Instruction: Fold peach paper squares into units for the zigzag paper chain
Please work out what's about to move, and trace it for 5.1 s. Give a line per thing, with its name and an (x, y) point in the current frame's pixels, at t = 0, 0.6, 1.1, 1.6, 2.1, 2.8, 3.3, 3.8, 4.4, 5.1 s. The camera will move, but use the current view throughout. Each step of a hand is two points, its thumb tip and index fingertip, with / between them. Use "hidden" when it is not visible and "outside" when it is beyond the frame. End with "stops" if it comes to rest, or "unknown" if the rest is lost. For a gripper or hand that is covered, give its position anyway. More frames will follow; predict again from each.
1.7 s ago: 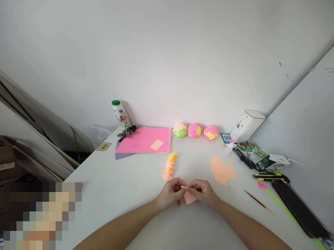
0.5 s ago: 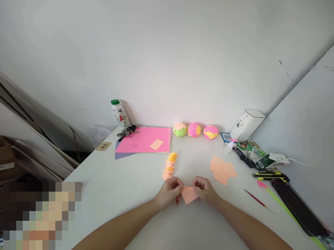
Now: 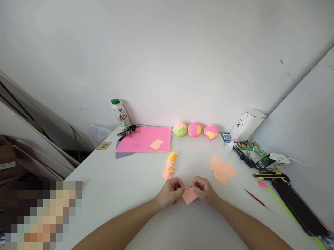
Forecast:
peach paper square: (189, 194) (189, 188) (186, 182) (185, 185) (188, 186) (186, 190) stops
left hand: (187, 188)/(182, 189) (185, 182)/(181, 180) (183, 181)/(181, 175) (185, 184)/(183, 178) (188, 190)/(185, 190) (185, 186)/(181, 186) (183, 185)/(181, 187) (186, 187)/(188, 181) (188, 188)/(186, 197) (188, 188)/(191, 191)
right hand: (194, 189)/(197, 190) (193, 182)/(196, 185) (191, 186)/(193, 187) (190, 185)/(190, 184) (188, 188)/(186, 182) (189, 189)/(186, 180) (188, 189)/(189, 187) (190, 187)/(191, 190) (191, 186)/(193, 185) (190, 187)/(189, 185)

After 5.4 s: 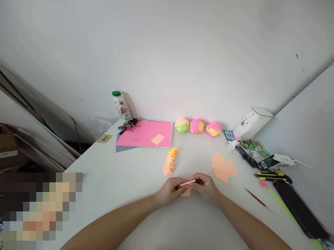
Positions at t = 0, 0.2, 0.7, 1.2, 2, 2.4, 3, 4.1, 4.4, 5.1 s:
left hand: (188, 185)/(193, 188) (188, 185)/(193, 186) (188, 184)/(192, 187) (188, 184)/(190, 188) (187, 184)/(189, 189) (187, 184)/(189, 189) (188, 182)/(188, 187) (187, 182)/(184, 186) (187, 182)/(183, 186) (186, 182)/(182, 183)

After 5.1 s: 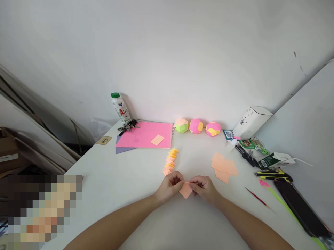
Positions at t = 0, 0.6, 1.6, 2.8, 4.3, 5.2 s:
peach paper square: (186, 189) (187, 191) (185, 188) (187, 186) (191, 192) (188, 180)
left hand: (186, 182)/(182, 184) (186, 184)/(184, 186) (186, 182)/(181, 185) (184, 180)/(179, 182) (190, 193)/(190, 186) (186, 179)/(180, 180)
right hand: (190, 184)/(188, 187) (190, 184)/(189, 187) (191, 182)/(193, 185) (196, 177)/(195, 183) (189, 186)/(188, 188) (193, 181)/(195, 183)

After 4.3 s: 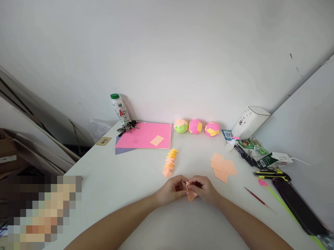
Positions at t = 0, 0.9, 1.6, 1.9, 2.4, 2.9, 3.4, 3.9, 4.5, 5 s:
peach paper square: (190, 192) (188, 180) (187, 177) (186, 177) (185, 177) (186, 179) (187, 178) stops
left hand: (190, 193)/(190, 186) (185, 179)/(179, 180) (185, 177)/(185, 179) (184, 176)/(182, 180) (184, 176)/(183, 180) (184, 176)/(184, 181) (186, 177)/(186, 182) stops
right hand: (188, 186)/(188, 188) (192, 181)/(194, 183) (192, 185)/(187, 187) (191, 185)/(188, 184) (190, 187)/(187, 180) (190, 186)/(187, 183) (191, 183)/(191, 185) (191, 181)/(193, 182) (191, 179)/(193, 178) (189, 178)/(189, 183)

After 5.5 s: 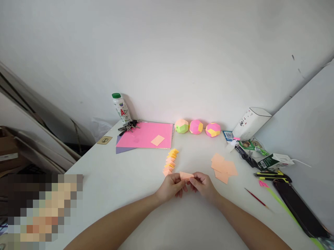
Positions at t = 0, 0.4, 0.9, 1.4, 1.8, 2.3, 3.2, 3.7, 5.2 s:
left hand: (189, 178)/(184, 184) (189, 178)/(185, 184) (189, 182)/(186, 186) (187, 183)/(187, 187) (188, 183)/(185, 187) (186, 187)/(185, 187) (186, 179)/(186, 176) (189, 185)/(188, 186) (189, 184)/(193, 189)
right hand: (190, 178)/(190, 183) (190, 178)/(190, 183) (188, 183)/(188, 186) (192, 185)/(192, 186) (189, 182)/(189, 185) (191, 182)/(191, 185) (195, 182)/(194, 181) (192, 181)/(192, 184) (190, 183)/(192, 186)

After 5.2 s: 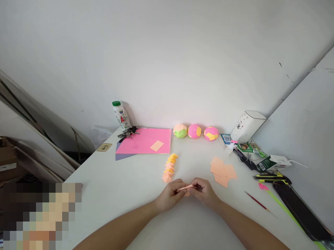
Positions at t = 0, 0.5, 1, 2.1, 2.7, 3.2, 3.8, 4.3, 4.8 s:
left hand: (188, 189)/(192, 194) (187, 188)/(184, 198) (187, 188)/(184, 196) (187, 186)/(186, 195) (187, 187)/(186, 196) (188, 189)/(188, 188) (188, 187)/(186, 187) (188, 187)/(186, 189) (187, 186)/(184, 190)

